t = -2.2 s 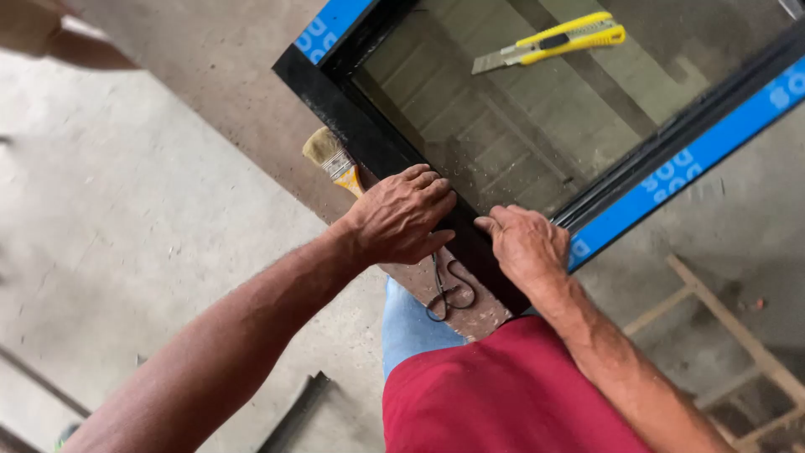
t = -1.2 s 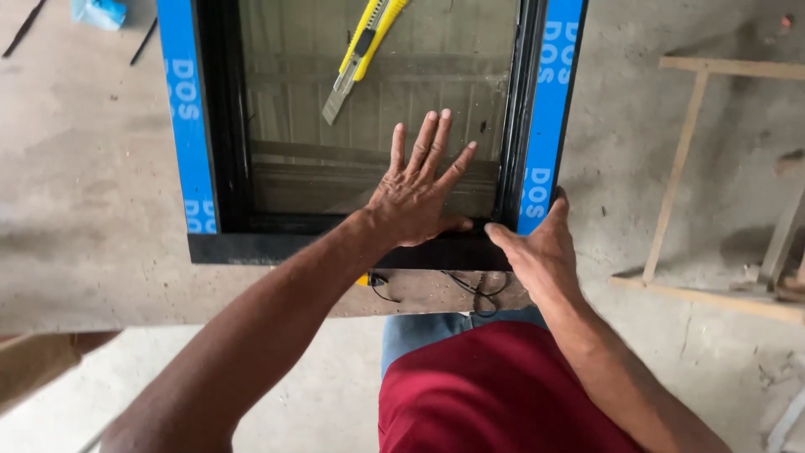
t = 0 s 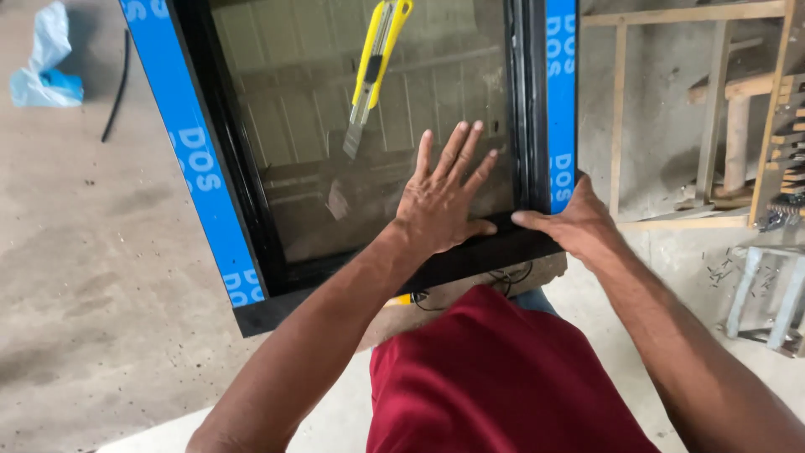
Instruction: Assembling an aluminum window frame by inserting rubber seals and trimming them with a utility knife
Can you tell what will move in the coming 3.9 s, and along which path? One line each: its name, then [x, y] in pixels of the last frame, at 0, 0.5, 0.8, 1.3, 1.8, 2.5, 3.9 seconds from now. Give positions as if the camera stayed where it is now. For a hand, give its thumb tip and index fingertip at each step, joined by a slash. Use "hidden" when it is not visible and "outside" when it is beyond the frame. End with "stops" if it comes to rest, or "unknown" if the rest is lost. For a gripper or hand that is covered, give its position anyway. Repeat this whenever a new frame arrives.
long black glazing bead: [384, 249] [383, 249] [384, 248] [422, 242] [418, 248] [392, 241] [479, 245]
left hand: [493, 233]/[495, 154] [486, 231]/[497, 159] [487, 230]/[498, 158] [421, 248]/[420, 175] [403, 239]/[411, 183] [342, 242]/[344, 240] [451, 280]/[432, 256]
right hand: [512, 216]/[570, 182] [511, 207]/[572, 184] [513, 214]/[598, 148] [451, 229]/[474, 221] [442, 229]/[462, 220] [427, 224]/[426, 218] [545, 261]/[541, 243]

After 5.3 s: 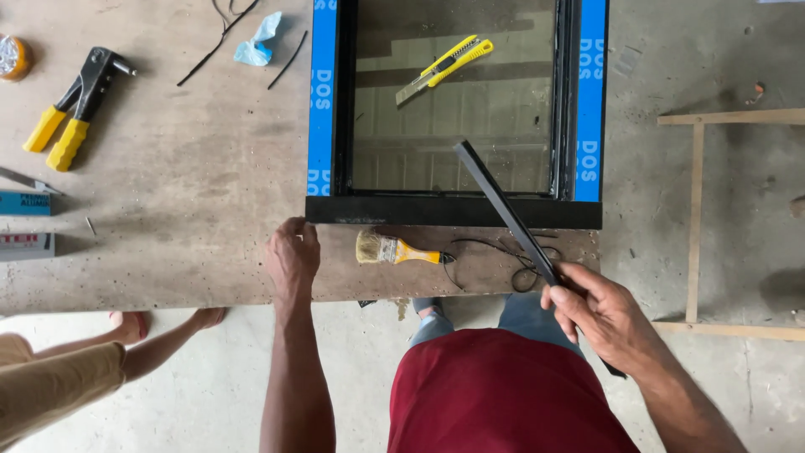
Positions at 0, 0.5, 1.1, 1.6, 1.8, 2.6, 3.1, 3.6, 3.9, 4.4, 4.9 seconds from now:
long black glazing bead: [528, 245] [534, 222] [446, 316] [284, 254] [282, 251] [678, 178] [529, 306] [482, 209] outside outside outside
tangled thin black rubber trimmings: [522, 264] [522, 264] [522, 264] [521, 264] [528, 260] [735, 156] [564, 147] stops
left hand: [307, 225]/[307, 220] [610, 243]/[597, 226] [456, 304]/[470, 304] [309, 256]/[296, 261] [298, 252]/[295, 264] [766, 190]/[709, 178] [551, 301]/[539, 283] [522, 205]/[515, 200] outside outside outside
right hand: [556, 295]/[537, 276] [613, 260]/[604, 268] [696, 291]/[708, 311] [531, 269]/[532, 264] [532, 276]/[537, 277] [788, 103]/[771, 94] [752, 105]/[730, 87] [678, 59]/[650, 62] outside outside outside

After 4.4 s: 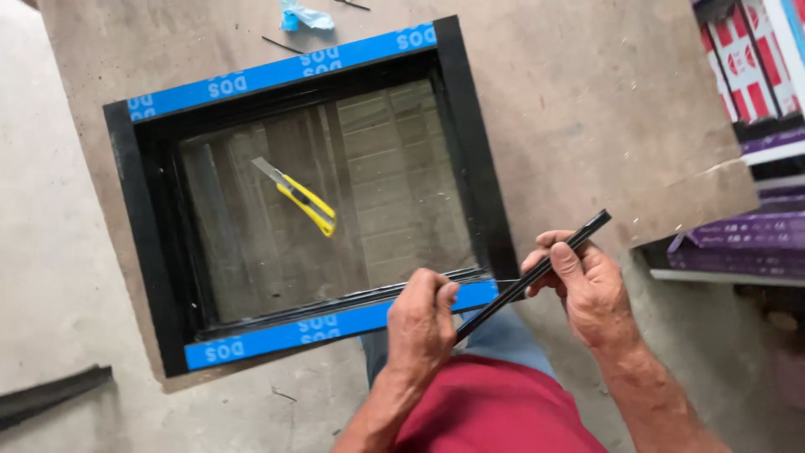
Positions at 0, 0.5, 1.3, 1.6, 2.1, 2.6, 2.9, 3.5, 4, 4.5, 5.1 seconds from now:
long black glazing bead: [531, 277] [600, 207] [584, 144] stops
left hand: [450, 284]/[446, 297] [580, 172]/[565, 198] [473, 193]/[464, 203] [477, 192]/[467, 204] [470, 194]/[469, 206] [466, 146]/[420, 144] [463, 147]/[417, 140] [463, 146]/[422, 139] [473, 184]/[427, 178] [476, 185]/[424, 179] [458, 185]/[414, 181]
right hand: [557, 247]/[540, 245] [635, 144]/[625, 108] [453, 168]/[445, 160] [464, 155]/[454, 141] [460, 158]/[458, 140] [458, 134]/[451, 117] [458, 135]/[452, 120] [454, 136]/[451, 124] [459, 171]/[458, 162] [463, 181]/[459, 173] [458, 184]/[456, 175]

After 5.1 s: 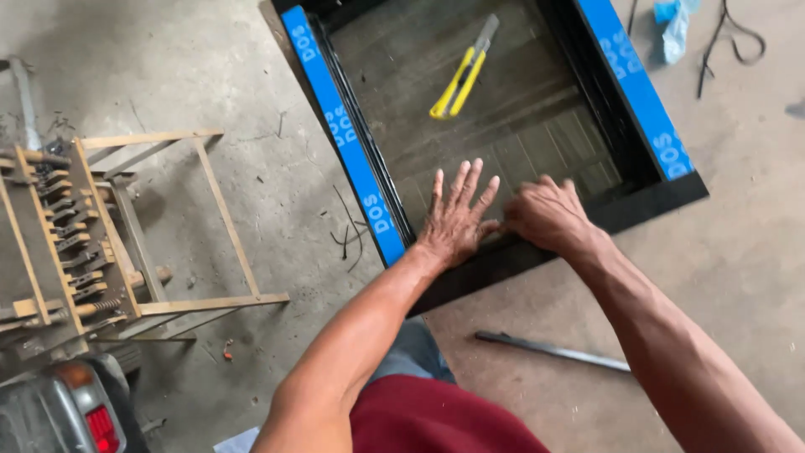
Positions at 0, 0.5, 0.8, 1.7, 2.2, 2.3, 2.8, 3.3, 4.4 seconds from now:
black aluminum window frame with glass and blue tape: [472, 113] [472, 113] [472, 113] [472, 113] [472, 113] [472, 113] [478, 104] [452, 24] [471, 29]
yellow utility knife: [464, 70] [464, 70] [464, 70] [464, 70] [464, 70] [464, 70] [464, 70] [488, 76] [582, 189]
left hand: [500, 226]/[497, 180] [509, 241]/[511, 191] [534, 234]/[537, 183] [588, 194]/[594, 151] [609, 185]/[610, 138] [605, 188]/[611, 136] [475, 104]/[450, 72] [476, 87]/[471, 61] [581, 176]/[567, 177]
right hand: [501, 226]/[512, 224] [530, 222]/[545, 216] [560, 184]/[567, 167] [612, 190]/[678, 158] [609, 176]/[679, 152] [611, 177]/[680, 148] [654, 133]/[683, 133] [653, 136]/[691, 131] [659, 186]/[690, 190]

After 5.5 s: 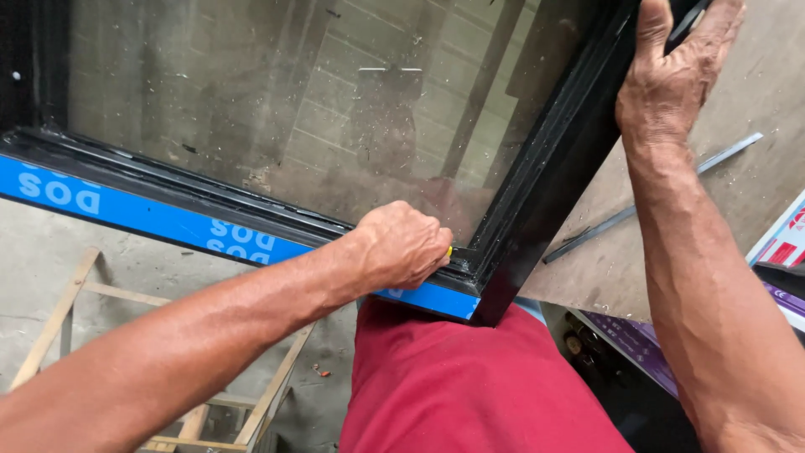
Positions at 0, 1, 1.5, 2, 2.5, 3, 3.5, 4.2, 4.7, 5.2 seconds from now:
black aluminum window frame with glass and blue tape: [308, 94] [315, 96] [318, 97] [370, 124] [408, 141] [432, 189] stops
yellow utility knife: [445, 252] [440, 234] [421, 204] [403, 174] [383, 142] [331, 136] stops
left hand: [447, 256]/[426, 248] [432, 227]/[413, 215] [420, 280]/[430, 282] [461, 275]/[464, 270] [412, 173]/[384, 168] [506, 265]/[431, 235] [482, 253]/[429, 184] [482, 259]/[435, 170] [472, 246]/[437, 167] [621, 65]/outside

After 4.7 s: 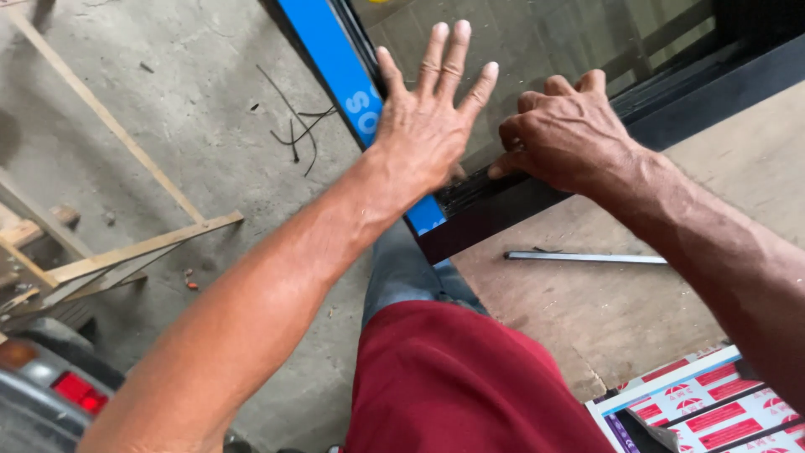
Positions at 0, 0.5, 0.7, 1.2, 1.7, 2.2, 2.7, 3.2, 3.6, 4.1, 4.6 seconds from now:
black aluminum window frame with glass and blue tape: [528, 38] [528, 38] [528, 38] [528, 38] [528, 38] outside outside outside outside outside outside
yellow utility knife: outside outside outside outside outside outside [503, 60] [627, 59] [640, 67] [551, 122] [473, 169]
left hand: [463, 175]/[495, 61] [705, 79]/outside [729, 69]/outside [716, 67]/outside [719, 61]/outside [698, 34]/outside [547, 13]/outside [677, 15]/outside [712, 1]/[677, 10] [670, 18]/[666, 30] [472, 118]/[471, 124]
right hand: [487, 175]/[514, 150] [756, 54]/outside [721, 61]/outside [721, 51]/outside [707, 45]/outside outside outside [679, 129]/[681, 139] [676, 131]/[677, 149] [686, 121]/[677, 128] [680, 127]/[678, 129]

